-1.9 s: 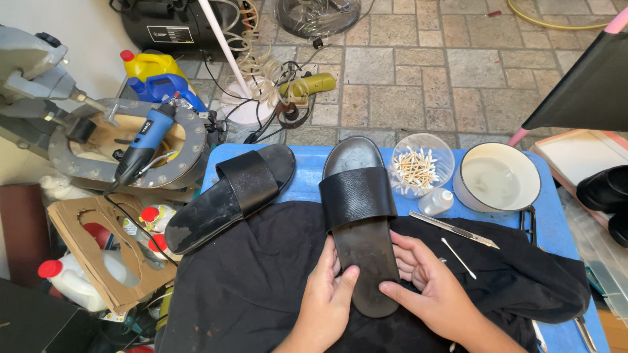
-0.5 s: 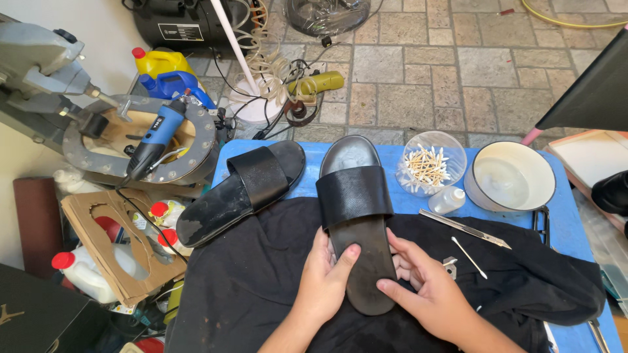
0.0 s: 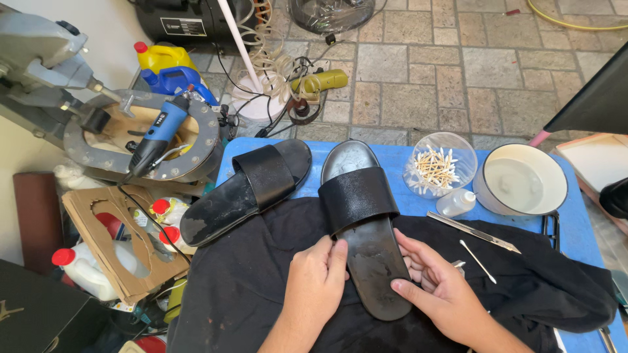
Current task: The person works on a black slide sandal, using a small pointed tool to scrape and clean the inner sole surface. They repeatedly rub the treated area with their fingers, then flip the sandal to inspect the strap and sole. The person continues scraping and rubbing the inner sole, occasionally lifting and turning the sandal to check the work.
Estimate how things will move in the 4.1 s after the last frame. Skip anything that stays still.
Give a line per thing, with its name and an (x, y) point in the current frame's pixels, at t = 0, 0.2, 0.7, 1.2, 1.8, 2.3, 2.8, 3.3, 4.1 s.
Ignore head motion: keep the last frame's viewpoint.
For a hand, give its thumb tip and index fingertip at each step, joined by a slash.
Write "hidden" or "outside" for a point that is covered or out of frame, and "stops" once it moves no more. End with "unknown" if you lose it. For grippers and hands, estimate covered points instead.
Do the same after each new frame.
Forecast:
left hand: (346, 241)/(341, 253) (344, 257)/(334, 249) (356, 258)/(348, 259) (352, 246)/(343, 241) (352, 255)/(346, 259) (357, 251)/(348, 247) (356, 249)/(348, 242) stops
right hand: (394, 286)/(392, 235) (394, 285)/(393, 235) (389, 285)/(396, 235) (394, 285)/(399, 243) (392, 287)/(395, 250) (394, 279)/(395, 250) (361, 252)/(360, 241) (360, 250)/(364, 240) (366, 242)/(366, 235)

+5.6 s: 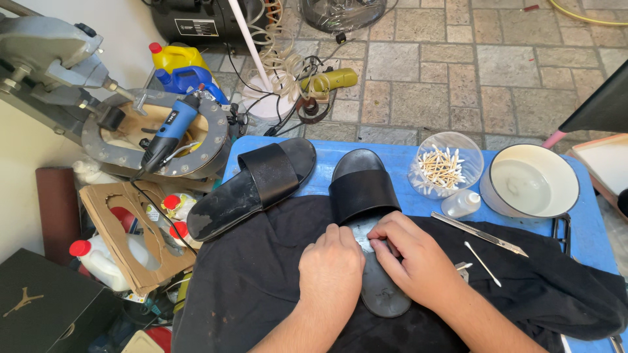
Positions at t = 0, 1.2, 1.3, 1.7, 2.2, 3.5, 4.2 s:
right hand: (375, 247)/(374, 240) (362, 247)/(366, 238) (362, 247)/(367, 238) (365, 244)/(369, 236) (371, 244)/(371, 236) (363, 241)/(370, 237) (380, 237)/(382, 234)

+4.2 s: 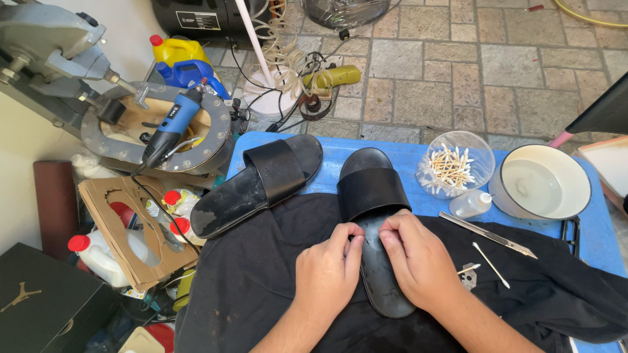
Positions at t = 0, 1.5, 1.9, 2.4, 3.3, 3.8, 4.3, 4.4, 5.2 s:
black slide sandal: (376, 230) (387, 231) stops
left hand: (361, 238)/(358, 234) (394, 263)/(388, 255) (397, 254)/(393, 247) (399, 255)/(397, 233) (396, 260)/(396, 240) (395, 258)/(395, 245) (395, 252)/(392, 244) (394, 251)/(391, 244) (398, 254)/(392, 238)
right hand: (386, 235)/(387, 231) (420, 284)/(414, 207) (420, 283)/(417, 206) (421, 280)/(421, 229) (401, 263)/(407, 249) (401, 258)/(407, 247) (410, 249)/(412, 244) (416, 244)/(417, 241) (401, 261)/(403, 247)

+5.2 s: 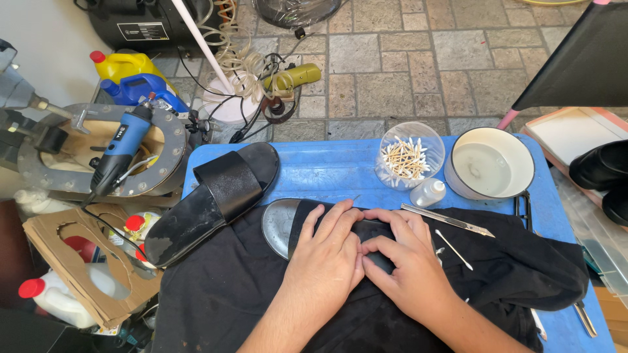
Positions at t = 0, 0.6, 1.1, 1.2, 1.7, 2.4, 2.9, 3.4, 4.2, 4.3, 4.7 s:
black slide sandal: (348, 236) (349, 236) (353, 238) (353, 238) (351, 237) (352, 237) (352, 238) (351, 237) (335, 222) stops
left hand: (360, 259)/(353, 244) (357, 261)/(352, 248) (358, 259)/(348, 243) (357, 259)/(347, 240) (347, 251)/(344, 230) (355, 278)/(351, 272) (354, 286)/(354, 274) (357, 276)/(356, 269) (351, 255)/(352, 250) (353, 253)/(357, 240) (355, 249)/(347, 253)
right hand: (365, 264)/(365, 250) (371, 250)/(371, 244) (406, 227)/(404, 224) (406, 228)/(405, 225) (408, 230)/(405, 232) (393, 238)/(395, 236) (390, 237)/(395, 235) (391, 241)/(394, 236) (421, 338)/(410, 316) (419, 333)/(408, 312) (422, 332)/(412, 314)

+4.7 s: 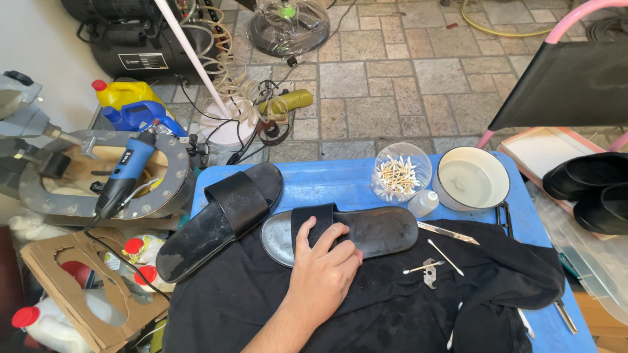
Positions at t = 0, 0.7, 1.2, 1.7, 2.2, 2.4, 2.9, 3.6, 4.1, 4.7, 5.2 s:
left hand: (360, 258)/(353, 262) (360, 258)/(356, 256) (376, 314)/(366, 305) (336, 352)/(328, 333) outside/(311, 331) (303, 345)/(298, 318) (353, 275)/(353, 249) (360, 267)/(360, 251) (360, 265)/(358, 258) (358, 266)/(357, 261) (358, 257)/(352, 248)
right hand: (430, 332)/(420, 314) (381, 268)/(376, 247) (387, 271)/(379, 246) (379, 271)/(372, 250) (365, 271)/(361, 252) (364, 272)/(361, 258) (368, 271)/(366, 256) (379, 265)/(379, 246) stops

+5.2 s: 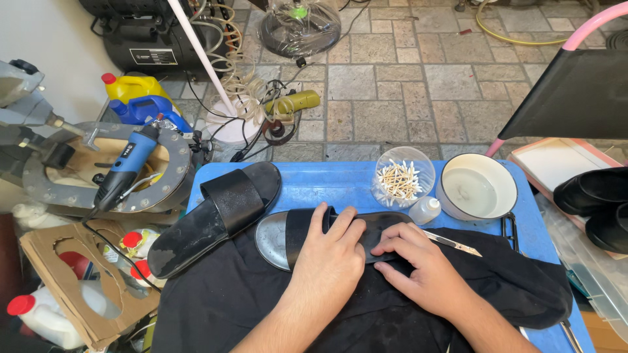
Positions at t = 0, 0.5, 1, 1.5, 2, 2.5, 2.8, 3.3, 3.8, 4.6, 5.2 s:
left hand: (356, 262)/(350, 252) (355, 264)/(356, 250) (354, 262)/(347, 255) (352, 259)/(349, 243) (344, 250)/(339, 240) (349, 255)/(344, 246) (348, 257)/(342, 248) (349, 257)/(341, 248) (348, 265)/(346, 255) (364, 266)/(356, 260) (363, 262)/(357, 255)
right hand: (379, 269)/(379, 253) (411, 254)/(411, 241) (452, 262)/(454, 252) (445, 254)/(453, 235) (450, 252)/(462, 247) (385, 272)/(385, 254) (362, 269)/(362, 257) (368, 268)/(365, 259) (374, 264)/(371, 258) (371, 258)/(373, 255) (372, 269)/(368, 254)

